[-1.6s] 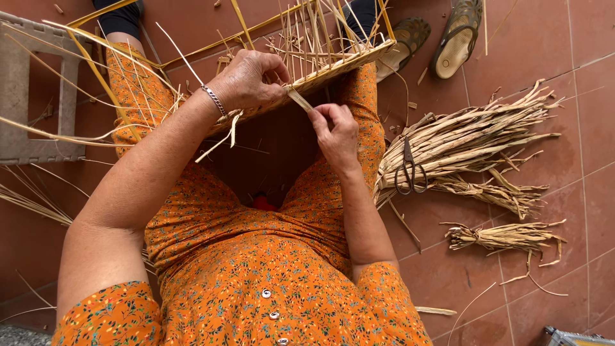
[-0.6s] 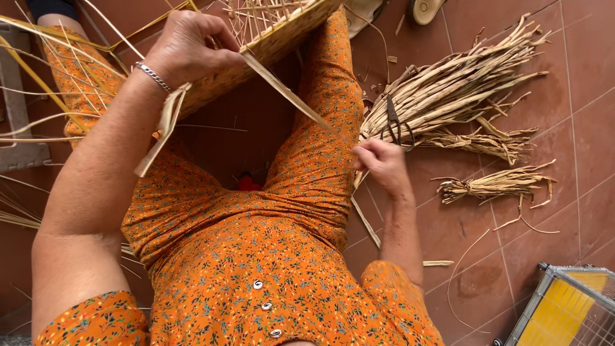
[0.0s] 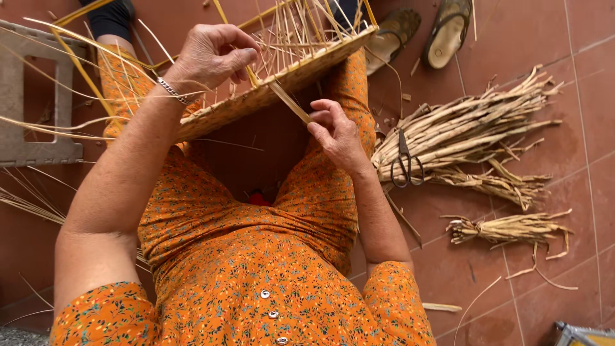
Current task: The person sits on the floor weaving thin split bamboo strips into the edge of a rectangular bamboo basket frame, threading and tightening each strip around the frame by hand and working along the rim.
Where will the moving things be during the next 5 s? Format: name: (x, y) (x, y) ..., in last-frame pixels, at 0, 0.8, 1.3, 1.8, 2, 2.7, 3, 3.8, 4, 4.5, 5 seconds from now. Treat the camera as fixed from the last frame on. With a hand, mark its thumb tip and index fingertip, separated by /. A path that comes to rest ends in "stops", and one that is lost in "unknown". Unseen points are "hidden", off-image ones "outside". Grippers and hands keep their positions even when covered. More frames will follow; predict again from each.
flat tan weaving strip: (293, 105) (275, 68) (275, 66) (276, 72) (276, 70) (274, 71) (281, 78) (297, 89) (294, 92) (300, 102) (308, 66)
left hand: (255, 55)/(257, 52) (269, 50)/(268, 42) (285, 68)/(282, 60) (285, 82)/(287, 74) (285, 84)/(286, 75) (280, 85)/(288, 76) (279, 88)/(288, 79) (285, 80)/(283, 77) (283, 75)/(282, 73) (277, 67)/(283, 72) (281, 70)/(271, 37)
right hand: (312, 125)/(312, 109) (285, 77)/(285, 87) (289, 83)/(298, 82) (286, 77)/(295, 82) (286, 78)/(297, 83) (287, 92)/(294, 85) (300, 97)/(302, 100) (299, 92)/(312, 81) (294, 95)/(305, 92) (310, 108)/(314, 108) (303, 93)/(302, 101)

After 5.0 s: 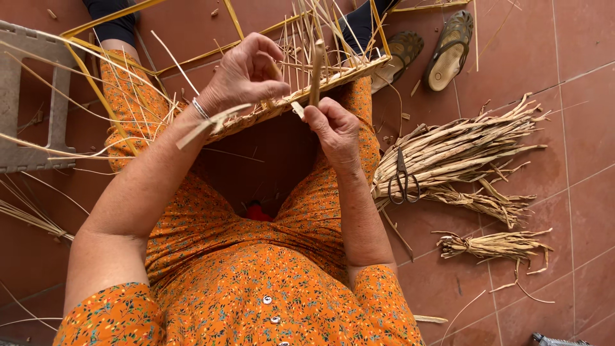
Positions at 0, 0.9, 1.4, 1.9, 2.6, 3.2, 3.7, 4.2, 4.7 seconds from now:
flat tan weaving strip: (314, 85) (282, 87) (291, 86) (289, 85) (311, 111) (316, 112) (299, 95) (286, 80) (292, 81)
left hand: (288, 87)/(279, 54) (287, 93)/(293, 83) (292, 91)/(293, 84) (290, 95)/(295, 83) (288, 106)/(290, 94) (290, 95)/(294, 86) (291, 84)/(295, 50) (289, 64)/(292, 61) (301, 89)/(303, 83)
right hand: (308, 111)/(307, 118) (297, 99)/(303, 98) (294, 96)/(303, 97) (294, 104)/(301, 103) (318, 125)/(323, 107) (336, 116)/(332, 109) (304, 104)/(312, 117) (314, 89)/(313, 92) (303, 91)/(311, 95)

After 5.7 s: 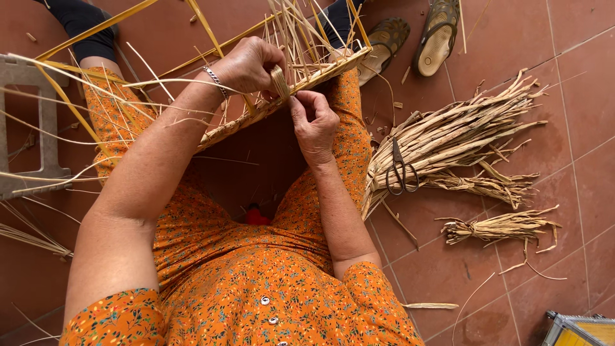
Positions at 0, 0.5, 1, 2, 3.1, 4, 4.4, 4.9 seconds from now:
flat tan weaving strip: (280, 81) (293, 97) (308, 104) (304, 98) (281, 80) (284, 81) (303, 107) (300, 99)
left hand: (284, 91)/(287, 84) (282, 116)/(289, 90) (289, 87)/(286, 85) (278, 61)/(287, 64) (293, 85)/(293, 78) (289, 93)/(292, 82) (279, 96)/(292, 89) (286, 100)/(285, 89)
right hand: (291, 97)/(298, 94) (313, 105)/(316, 106) (316, 111)/(319, 97) (310, 102)/(304, 96) (289, 86)/(298, 88) (291, 96)/(296, 95) (317, 121)/(319, 117) (305, 100)/(311, 102)

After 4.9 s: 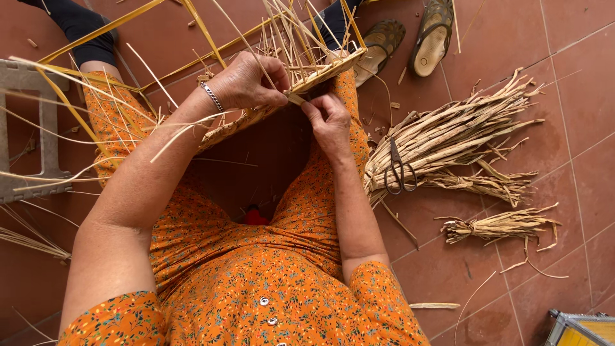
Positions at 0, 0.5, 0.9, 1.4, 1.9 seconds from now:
flat tan weaving strip: (298, 100) (311, 96) (299, 81) (294, 76) (288, 79)
left hand: (283, 101)/(283, 90) (275, 86)/(285, 81) (293, 76)/(285, 60) (294, 77)/(295, 71) (295, 78)/(296, 71)
right hand: (302, 101)/(308, 103) (330, 103)/(323, 92) (306, 86)/(314, 74) (305, 71)/(309, 66) (293, 80)/(302, 83)

